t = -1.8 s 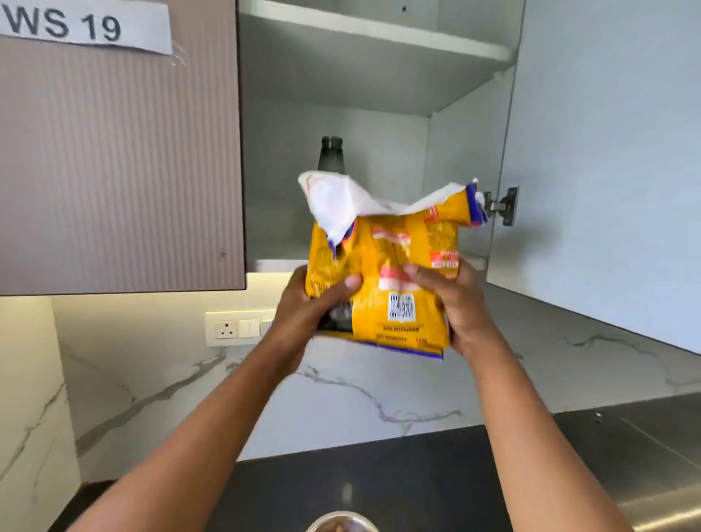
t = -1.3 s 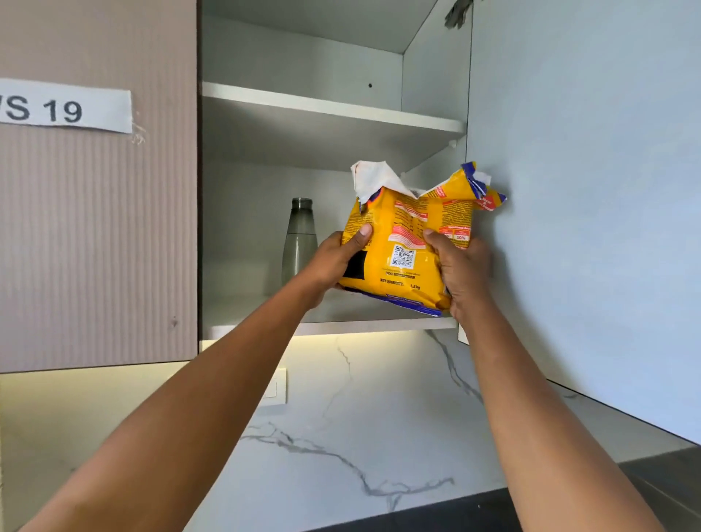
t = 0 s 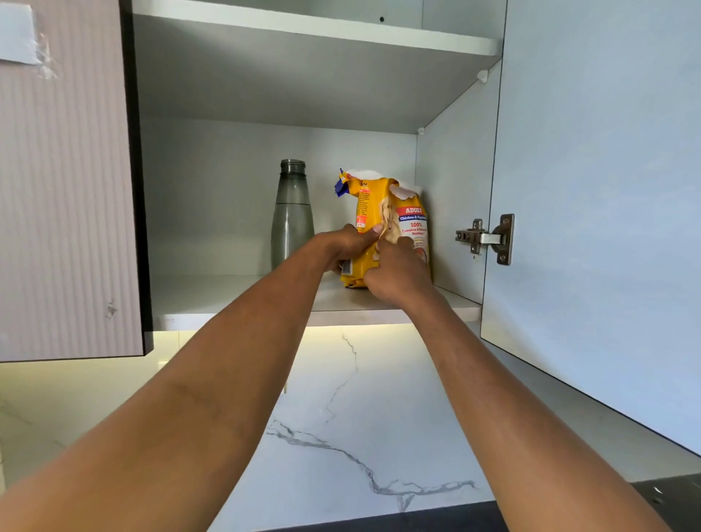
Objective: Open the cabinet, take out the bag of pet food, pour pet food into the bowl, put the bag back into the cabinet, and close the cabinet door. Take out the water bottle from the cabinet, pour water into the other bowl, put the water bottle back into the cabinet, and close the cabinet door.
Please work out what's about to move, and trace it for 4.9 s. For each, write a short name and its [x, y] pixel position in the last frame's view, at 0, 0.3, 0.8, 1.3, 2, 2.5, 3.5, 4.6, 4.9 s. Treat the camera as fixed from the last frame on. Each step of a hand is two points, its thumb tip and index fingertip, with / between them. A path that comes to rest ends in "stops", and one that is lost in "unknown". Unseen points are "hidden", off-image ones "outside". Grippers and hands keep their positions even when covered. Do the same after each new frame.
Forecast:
translucent green water bottle: [291, 222] [291, 222] [291, 222] [291, 222] [290, 223] [280, 223] outside outside outside
left hand: [383, 221]/[364, 238] [366, 229]/[354, 237] [367, 226]/[364, 234] [295, 230]/[304, 231] [263, 249]/[245, 242] [244, 246]/[251, 232] outside outside outside
right hand: [368, 267]/[379, 236] [371, 275]/[368, 249] [377, 282]/[367, 282] [336, 231]/[337, 233] [269, 247]/[313, 227] [262, 251]/[306, 227] outside outside outside

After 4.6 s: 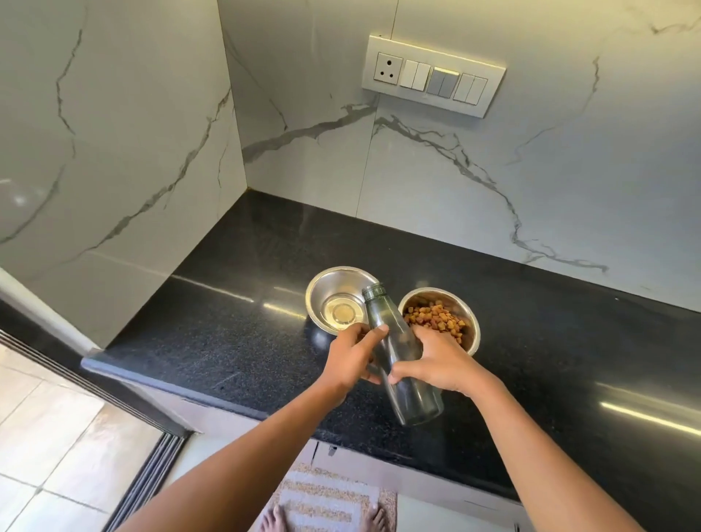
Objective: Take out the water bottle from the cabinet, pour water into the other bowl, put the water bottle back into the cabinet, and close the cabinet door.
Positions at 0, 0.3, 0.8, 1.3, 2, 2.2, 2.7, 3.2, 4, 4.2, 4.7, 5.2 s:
translucent green water bottle: [400, 354] [401, 357] [406, 356] [407, 357] [411, 361] [411, 361] [410, 360] [409, 360] [398, 317] [418, 293] [592, 98] outside
left hand: [386, 328]/[380, 338] [384, 331]/[379, 343] [386, 329]/[383, 341] [387, 330]/[384, 341] [389, 334]/[389, 344] [389, 334]/[388, 344] [387, 333]/[388, 344] [385, 333]/[383, 347] [387, 314]/[386, 315] [403, 297]/[405, 286] [548, 118]/[550, 97] outside
right hand: [388, 377]/[395, 347] [391, 378]/[395, 353] [396, 375]/[397, 351] [399, 374]/[400, 350] [402, 377]/[403, 356] [403, 377]/[404, 356] [402, 376]/[402, 354] [402, 377]/[402, 355] [388, 349]/[397, 309] [400, 323]/[417, 286] [531, 159]/[585, 108] outside

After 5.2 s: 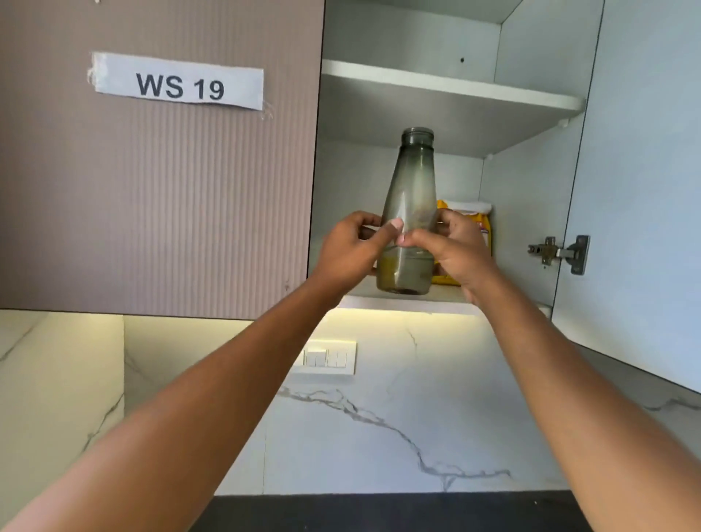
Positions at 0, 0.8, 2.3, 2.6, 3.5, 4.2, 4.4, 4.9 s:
translucent green water bottle: [410, 213] [375, 230] [383, 232] [383, 232] [383, 232] hidden hidden hidden
brown cabinet door with instruction sheet: [641, 181] [641, 181] [641, 181] [641, 181] [598, 139] [468, 183] [461, 189] [449, 203]
left hand: [396, 220]/[385, 228] [357, 244]/[357, 244] [584, 337]/[567, 302] outside/[670, 307] [416, 317]/[411, 295] [256, 314]/[280, 266] [255, 330]/[288, 280] [253, 335]/[286, 294]
right hand: [399, 238]/[411, 224] [359, 250]/[377, 235] outside outside [639, 406]/outside [351, 308]/[362, 246] [332, 320]/[352, 249] [332, 323]/[344, 258]

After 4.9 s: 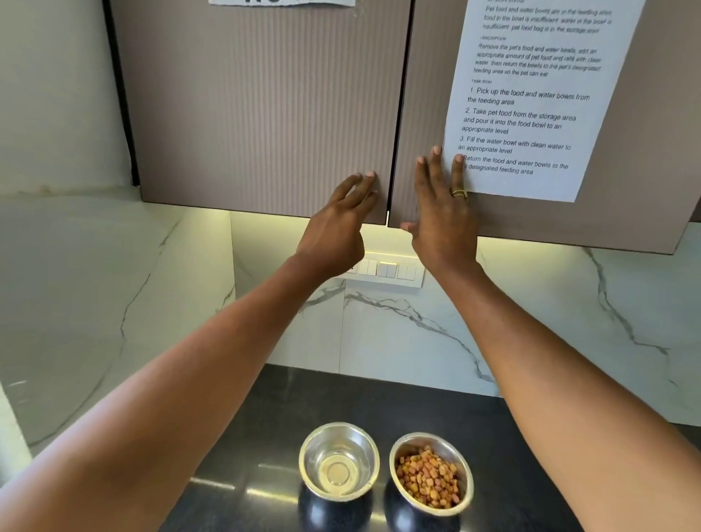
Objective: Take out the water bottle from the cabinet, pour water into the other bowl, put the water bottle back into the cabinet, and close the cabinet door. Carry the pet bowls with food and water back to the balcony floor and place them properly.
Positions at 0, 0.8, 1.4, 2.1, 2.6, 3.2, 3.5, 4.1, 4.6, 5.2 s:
brown cabinet door with instruction sheet: [548, 104] [521, 203] hidden hidden hidden hidden hidden hidden hidden hidden
steel water bowl: [340, 462] [345, 465] [338, 462] [335, 467] [331, 473] [265, 517] outside outside outside hidden
steel bowl of kibble: [430, 474] [426, 474] [427, 476] [425, 478] [423, 460] [357, 475] [296, 509] outside outside outside
left hand: [344, 230]/[372, 197] [323, 463]/[327, 436] [311, 486]/[319, 503] [313, 492]/[316, 499] [308, 502]/[314, 510] outside outside outside unknown
right hand: [411, 226]/[427, 163] [458, 473]/[459, 455] [462, 486]/[464, 498] [468, 482]/[462, 495] [466, 465]/[460, 478] [401, 475]/[395, 493] [338, 509]/[333, 531] outside outside outside

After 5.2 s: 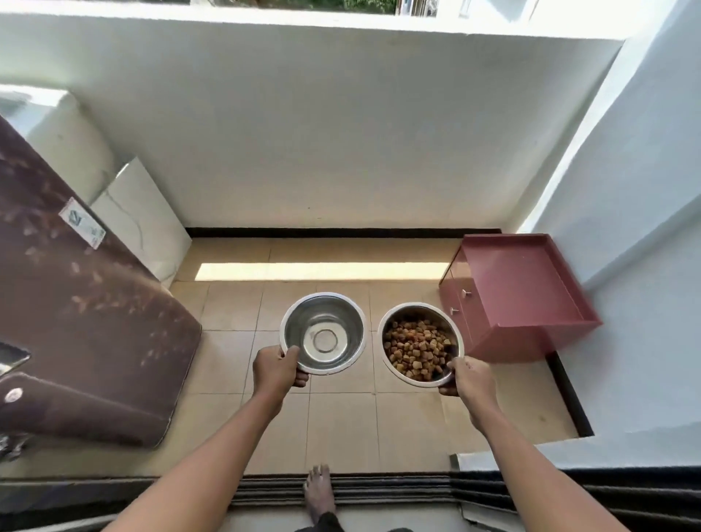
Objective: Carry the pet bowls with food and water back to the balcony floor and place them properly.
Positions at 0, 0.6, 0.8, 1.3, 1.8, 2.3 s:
steel water bowl: [324, 333] [339, 244] [345, 234] [346, 263] [346, 289] [345, 292]
steel bowl of kibble: [421, 344] [408, 261] [405, 247] [393, 270] [386, 292] [385, 293]
left hand: [292, 356]/[291, 363] [314, 258]/[316, 262] [322, 246]/[326, 250] [332, 271]/[335, 272] [334, 296]/[337, 298] [336, 298]/[338, 301]
right hand: [454, 369]/[446, 376] [432, 275]/[427, 281] [426, 259]/[421, 263] [404, 282]/[401, 280] [394, 302]/[392, 301] [392, 301]/[391, 301]

